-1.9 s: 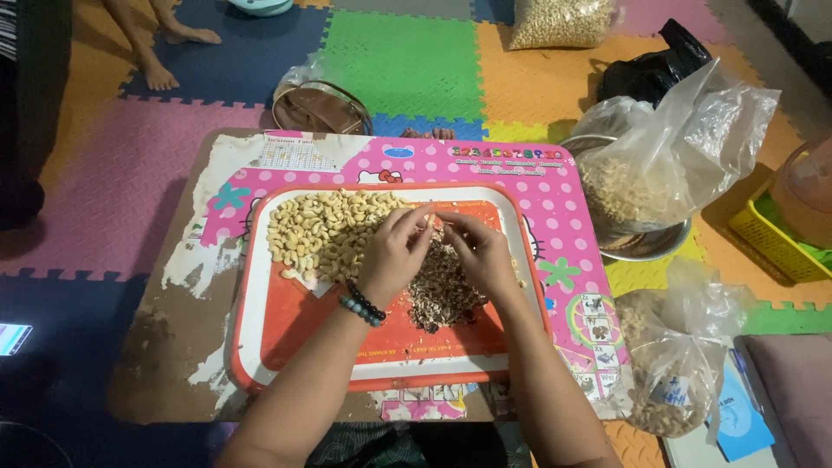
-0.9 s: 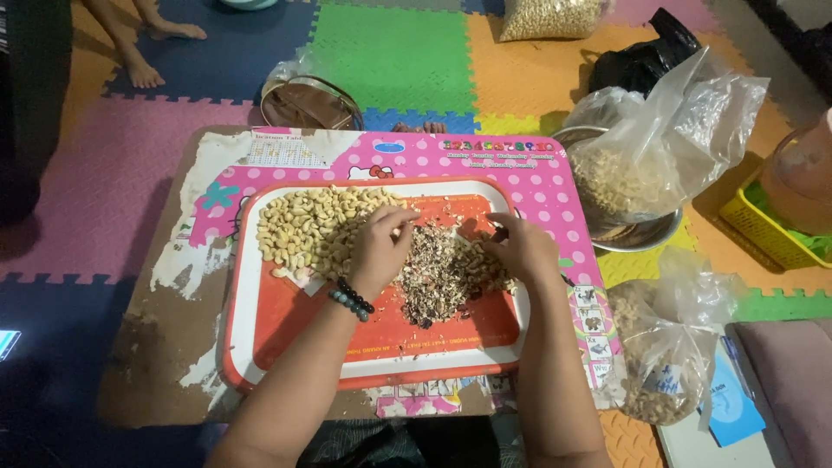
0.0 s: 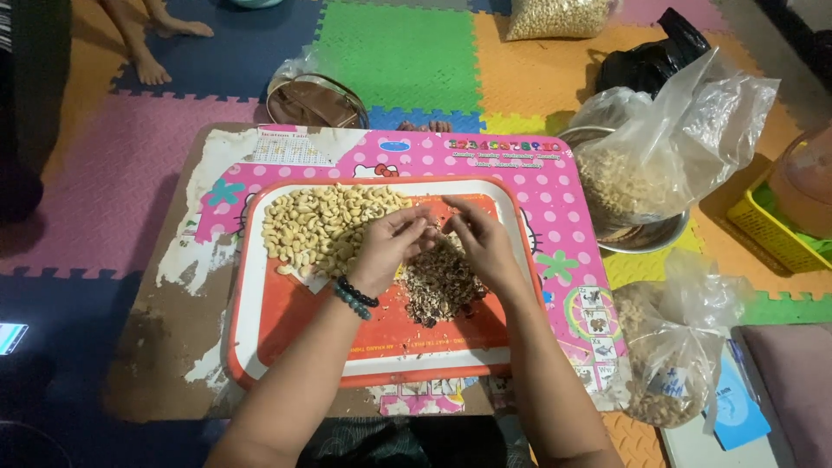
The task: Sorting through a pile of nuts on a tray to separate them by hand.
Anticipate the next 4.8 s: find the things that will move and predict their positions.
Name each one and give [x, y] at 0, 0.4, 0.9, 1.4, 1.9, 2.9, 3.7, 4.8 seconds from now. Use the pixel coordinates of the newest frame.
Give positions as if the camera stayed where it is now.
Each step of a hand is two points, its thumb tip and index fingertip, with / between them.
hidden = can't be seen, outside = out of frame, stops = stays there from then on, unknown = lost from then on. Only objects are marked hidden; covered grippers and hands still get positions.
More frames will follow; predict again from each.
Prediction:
small dark peeling knife: [463, 222] [485, 223] [469, 223] [471, 230] hidden hidden hidden [463, 238]
cashew nut: hidden hidden [445, 230] [427, 218] stops
left hand: [422, 219]/[424, 208] [432, 234]/[435, 225] [436, 238]/[439, 227] [428, 229]/[423, 208] [428, 228]/[424, 210] [427, 223]/[428, 208] [428, 225]/[427, 203] [431, 227]/[426, 210]
right hand: [454, 222]/[446, 198] [471, 229]/[479, 197] [445, 234]/[455, 197] [454, 223]/[446, 199] [442, 232]/[436, 215] [438, 230]/[432, 213] stops

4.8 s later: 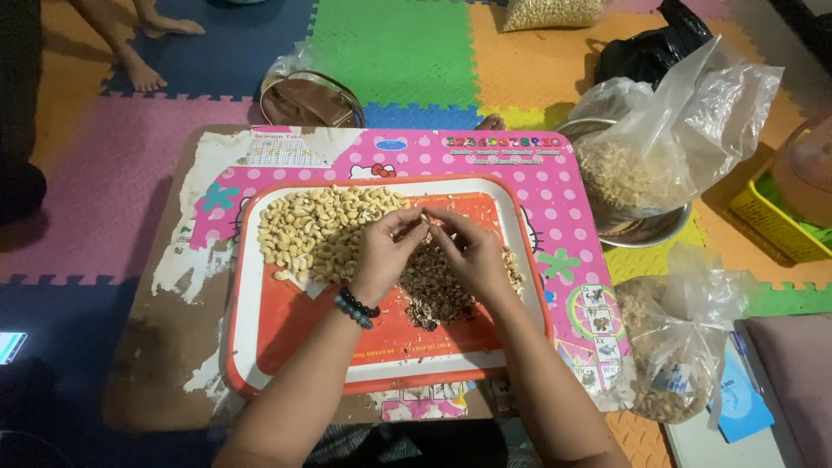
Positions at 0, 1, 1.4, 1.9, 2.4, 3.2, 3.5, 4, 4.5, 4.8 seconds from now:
small dark peeling knife: [458, 238] hidden hidden [501, 224] [470, 230] [471, 227] [472, 222] [472, 229] stops
cashew nut: hidden hidden hidden hidden [441, 232] [435, 226] [434, 223] [435, 224] [432, 223] [426, 219]
left hand: [426, 227]/[421, 211] [418, 225]/[425, 211] [417, 220]/[425, 212] [398, 215]/[400, 195] [436, 241]/[439, 226] [432, 229]/[433, 224] [425, 223]/[429, 216] [430, 227]/[431, 220] [423, 219]/[431, 224] [417, 217]/[421, 219]
right hand: [430, 229]/[427, 209] [442, 230]/[437, 214] [440, 230]/[436, 212] [488, 232]/[488, 202] [440, 241]/[453, 199] [435, 232]/[451, 191] [435, 228]/[455, 184] [437, 229]/[459, 183] [439, 230]/[459, 184] [449, 219]/[442, 196]

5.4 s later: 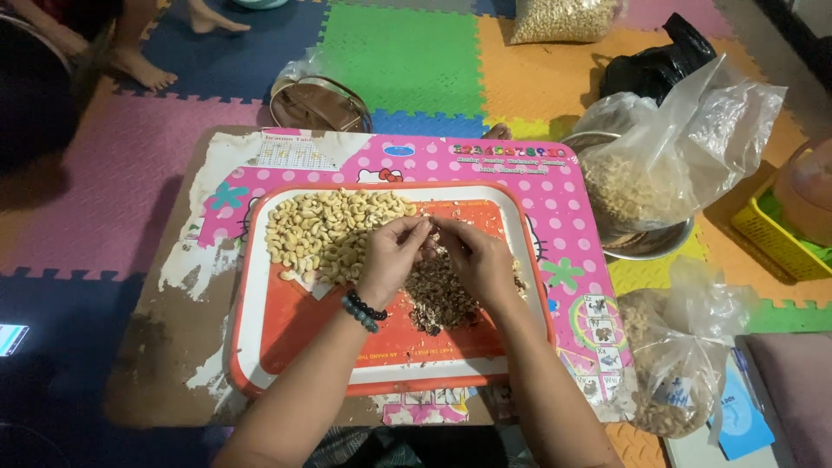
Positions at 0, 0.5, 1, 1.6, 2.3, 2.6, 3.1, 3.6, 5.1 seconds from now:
small dark peeling knife: hidden hidden [519, 227] [483, 235] hidden hidden hidden hidden hidden
cashew nut: hidden hidden hidden [451, 237] [431, 222] [430, 221] [430, 224] stops
left hand: [425, 224]/[427, 222] [424, 225]/[428, 222] [383, 209]/[380, 190] [445, 244]/[448, 229] [423, 225]/[425, 217] stops
right hand: [446, 236]/[439, 222] [448, 237]/[438, 221] [511, 236]/[514, 208] [457, 247]/[468, 207] [442, 240]/[435, 221] [442, 241]/[435, 224] [440, 243]/[436, 231] [446, 234]/[437, 224] [448, 234]/[439, 225]

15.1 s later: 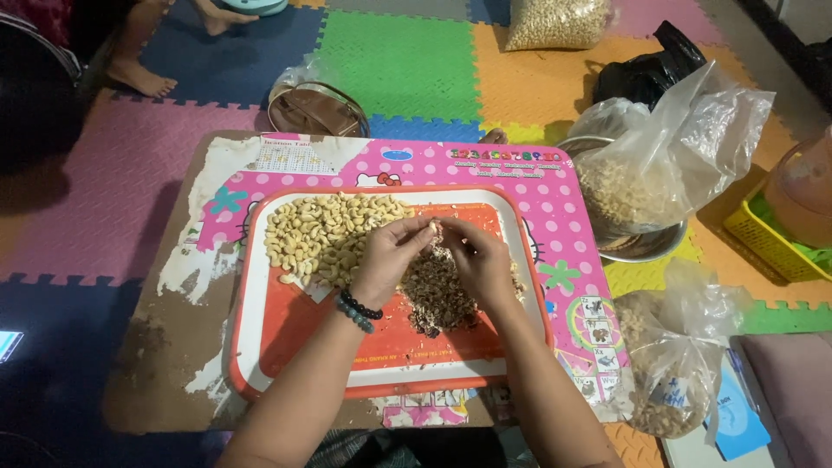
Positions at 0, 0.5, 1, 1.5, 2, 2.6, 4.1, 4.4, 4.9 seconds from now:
small dark peeling knife: hidden hidden [507, 236] [492, 238] [487, 229] hidden hidden hidden [532, 236]
cashew nut: hidden hidden hidden hidden [438, 229] [430, 221] [425, 219] [419, 217] hidden
left hand: [435, 229]/[431, 221] [432, 234]/[430, 222] [401, 224]/[405, 209] [435, 246]/[441, 232] [429, 232]/[430, 224] [426, 225]/[423, 214] [417, 223]/[424, 212] [413, 219]/[421, 203] [390, 209]/[391, 188]
right hand: [448, 233]/[440, 220] [447, 234]/[439, 223] [498, 247]/[497, 214] [477, 252]/[475, 221] [457, 224]/[471, 185] [443, 238]/[437, 217] [442, 234]/[436, 218] [454, 228]/[450, 212] [515, 246]/[526, 217]

